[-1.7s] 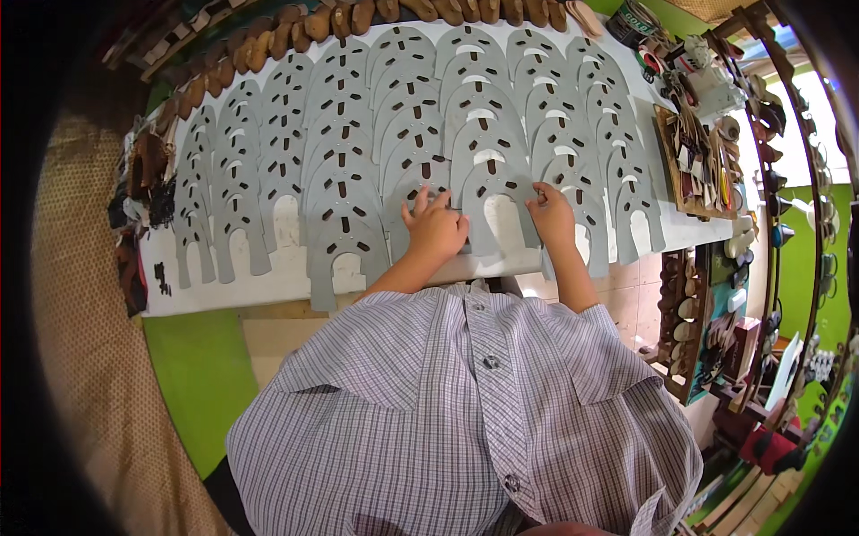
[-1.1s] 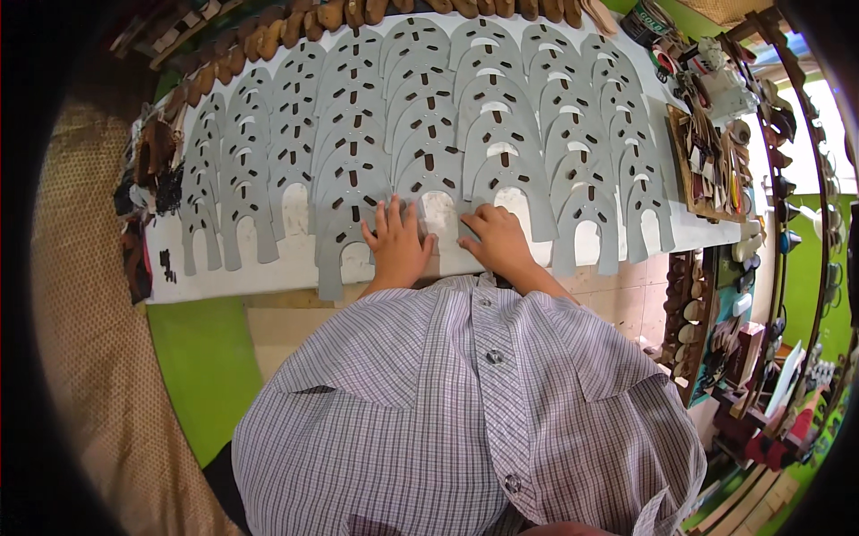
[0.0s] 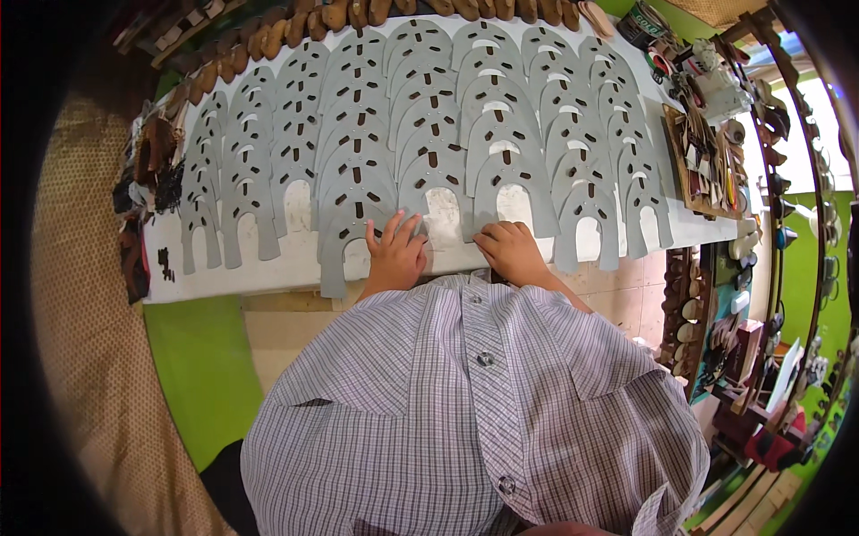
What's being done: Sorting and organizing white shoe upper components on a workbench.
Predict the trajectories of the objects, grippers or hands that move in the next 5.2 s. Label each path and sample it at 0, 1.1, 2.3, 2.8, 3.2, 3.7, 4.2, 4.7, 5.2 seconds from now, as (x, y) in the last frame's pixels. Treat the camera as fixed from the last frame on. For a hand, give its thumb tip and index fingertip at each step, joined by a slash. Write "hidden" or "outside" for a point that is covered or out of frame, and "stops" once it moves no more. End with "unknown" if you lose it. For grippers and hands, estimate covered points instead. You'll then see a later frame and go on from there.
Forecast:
pale gray U-shaped shoe upper: (434, 163) (434, 166) (513, 195) (517, 206) stops
pale gray U-shaped shoe upper: (360, 214) (360, 214) (360, 214) (360, 214) (360, 214) (360, 214) (360, 214) (359, 215) (266, 214)
left hand: (418, 249)/(420, 244) (413, 243)/(411, 239) (490, 259)/(489, 256) (497, 271)/(503, 254) (469, 275)/(474, 248) (434, 279)/(435, 260) (345, 254)/(330, 241) (347, 253)/(341, 251) (261, 250)/(260, 252)
right hand: (485, 250)/(478, 238) (469, 239)/(469, 233) (560, 263)/(560, 256) (540, 261)/(543, 247) (522, 250)/(524, 238) (478, 251)/(475, 237) (407, 245)/(417, 238) (404, 259)/(426, 239) (309, 244)/(319, 233)

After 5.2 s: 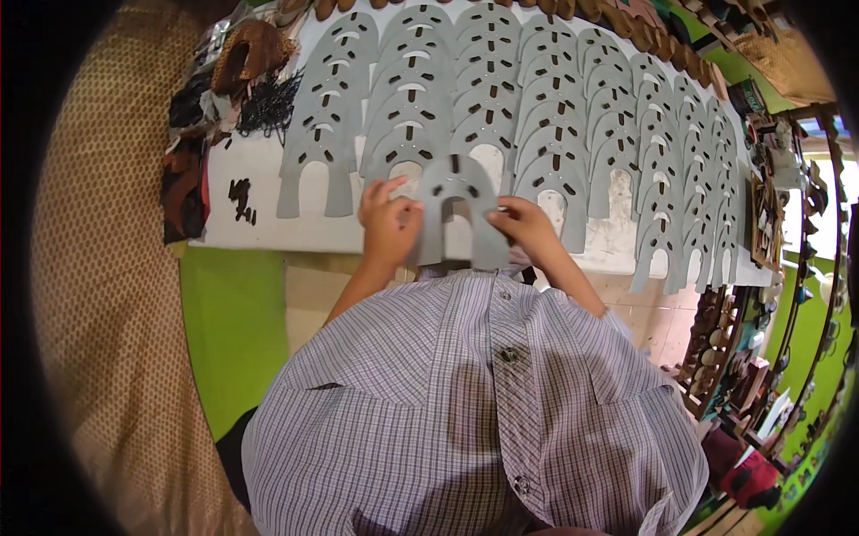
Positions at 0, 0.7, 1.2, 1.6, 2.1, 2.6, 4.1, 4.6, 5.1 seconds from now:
pale gray U-shaped shoe upper: (455, 172) (411, 173) stops
pale gray U-shaped shoe upper: (556, 166) (556, 166) (555, 168) (540, 178) (342, 175) (321, 178) stops
left hand: (419, 210)/(413, 211) (446, 214)/(438, 202) (520, 209)/(508, 204) (494, 207)/(484, 211) (320, 221)/(316, 219) (296, 223)/(293, 226) (421, 221)/(403, 170) (414, 215)/(406, 169) (513, 201)/(504, 168)
right hand: (491, 218)/(492, 207) (508, 211)/(519, 185) (569, 219)/(582, 205) (560, 228)/(567, 192) (381, 219)/(373, 186) (351, 207)/(357, 182) (444, 182)/(464, 163) (502, 178)/(516, 164) (596, 183)/(613, 174)

